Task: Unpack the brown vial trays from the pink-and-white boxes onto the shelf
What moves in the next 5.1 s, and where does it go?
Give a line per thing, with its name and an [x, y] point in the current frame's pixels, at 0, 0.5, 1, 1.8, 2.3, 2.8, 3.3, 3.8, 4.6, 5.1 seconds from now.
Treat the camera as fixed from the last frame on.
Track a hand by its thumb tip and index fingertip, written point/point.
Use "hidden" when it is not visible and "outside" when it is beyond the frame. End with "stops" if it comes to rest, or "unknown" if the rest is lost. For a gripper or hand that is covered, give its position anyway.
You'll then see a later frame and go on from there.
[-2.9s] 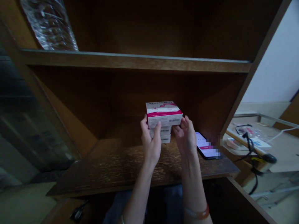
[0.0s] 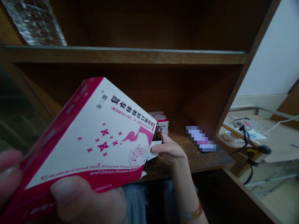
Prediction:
pink-and-white medicine box: hidden [91, 136] [91, 143] [90, 149] [96, 150] [100, 143] [98, 145] stops
brown vial tray: [157, 135] [144, 142] [159, 127] [170, 122] [172, 123] [173, 123] [163, 133] [156, 147] [156, 150] [156, 150]
folded white leaflet: [155, 149] [153, 140] [173, 128] [182, 124] [182, 125] [183, 126] [176, 132] [164, 140] [175, 136] [176, 138]
right hand: [148, 152]/[143, 137] [146, 138]/[145, 129] [168, 124]/[162, 122] [180, 119]/[175, 116] [179, 119]/[174, 116] [181, 121]/[175, 116] [169, 128]/[167, 127] [158, 138]/[157, 132] [170, 139]/[173, 141] unknown

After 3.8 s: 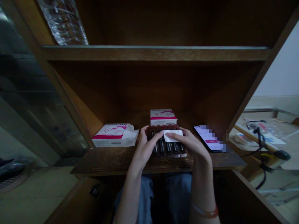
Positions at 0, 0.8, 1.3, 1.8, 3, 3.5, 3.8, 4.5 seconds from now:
pink-and-white medicine box: [163, 117] [163, 117] [163, 117] [163, 117] [164, 106] [164, 110] [162, 111] [150, 113]
folded white leaflet: [173, 136] [183, 133] [184, 135] [185, 137] hidden hidden hidden hidden
left hand: [160, 130]/[151, 126] [158, 135]/[153, 135] [158, 135]/[154, 134] [156, 134]/[150, 132] [147, 121]/[146, 119] [148, 123]/[144, 115] [151, 124]/[142, 112] [143, 125]/[125, 113]
right hand: [167, 133]/[166, 128] [178, 135]/[180, 138] unknown

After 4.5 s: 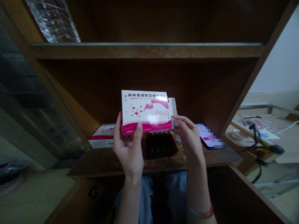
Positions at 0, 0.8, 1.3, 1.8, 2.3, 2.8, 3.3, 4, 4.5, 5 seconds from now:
pink-and-white medicine box: [147, 112] [153, 116] [153, 121] [128, 118] [101, 123] [104, 130] [105, 129] [107, 127] stops
brown vial tray: hidden hidden hidden [171, 135] [176, 120] [174, 120] [174, 121] [173, 120] [168, 127] [162, 135]
folded white leaflet: hidden hidden hidden [173, 139] [184, 127] [181, 127] [180, 128] [179, 128] [175, 132] [171, 131]
left hand: [140, 125]/[120, 113] [156, 145]/[124, 127] [157, 156]/[114, 132] [119, 142]/[67, 135] [87, 132]/[74, 140] [105, 133]/[85, 140] unknown
right hand: [176, 119]/[173, 118] [174, 127]/[166, 118] [176, 133]/[167, 122] [170, 133]/[166, 124] [182, 117]/[179, 117] [179, 118]/[177, 117] [179, 118]/[176, 117] [177, 119]/[176, 117] [170, 122]/[169, 122] [169, 122]/[171, 121]

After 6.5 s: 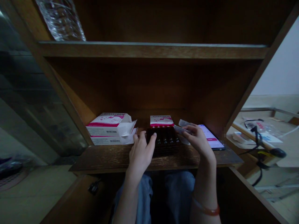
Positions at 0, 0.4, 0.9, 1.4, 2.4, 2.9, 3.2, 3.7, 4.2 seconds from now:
pink-and-white medicine box: [162, 121] [162, 121] [162, 121] [162, 121] [159, 118] [160, 99] [165, 96] [165, 101] [150, 106]
folded white leaflet: [183, 127] [184, 131] [183, 130] [182, 133] [179, 132] [178, 132] [178, 132] [178, 132] hidden
left hand: [154, 134]/[149, 133] [156, 136]/[154, 133] [156, 134]/[154, 133] [156, 134]/[153, 132] [158, 116]/[160, 123] [148, 105]/[149, 99] [153, 108]/[146, 98] [156, 111]/[145, 101] [151, 112]/[138, 101]
right hand: [182, 131]/[180, 131] [183, 134]/[181, 133] [181, 133]/[181, 134] [183, 133]/[183, 135] [167, 116]/[169, 121] unknown

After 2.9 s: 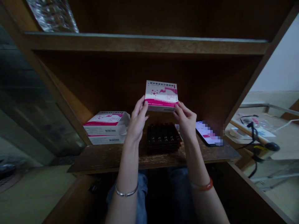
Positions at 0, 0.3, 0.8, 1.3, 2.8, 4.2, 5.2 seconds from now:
pink-and-white medicine box: [162, 96] [170, 92] [170, 98] [157, 103] hidden [138, 89] [113, 82]
left hand: [148, 102]/[148, 96] [154, 105]/[146, 95] [157, 109]/[144, 99] [152, 110]/[137, 98] [156, 128]/[126, 91] [147, 116]/[97, 92] [138, 112]/[65, 108]

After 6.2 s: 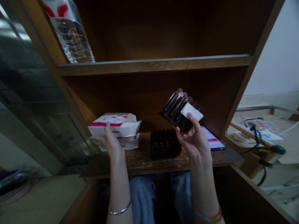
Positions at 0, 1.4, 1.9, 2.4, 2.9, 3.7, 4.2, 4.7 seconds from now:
brown vial tray: [180, 110] [179, 111] [179, 110] [177, 113] [167, 122] [163, 128] [164, 128] hidden
folded white leaflet: [192, 113] [191, 113] [191, 113] [188, 113] [177, 120] [197, 118] [194, 121] [194, 124]
left hand: [111, 124]/[86, 127] [123, 124]/[118, 120] [124, 123]/[116, 120] [135, 118]/[129, 111] [166, 129]/[158, 120] [158, 121]/[157, 124] [157, 122]/[157, 127] unknown
right hand: [188, 114]/[186, 111] [187, 114]/[188, 113] [187, 114]/[188, 112] [185, 115]/[184, 112] [173, 122]/[174, 117] [191, 122]/[193, 123] [190, 124]/[194, 118] [187, 125]/[190, 122]

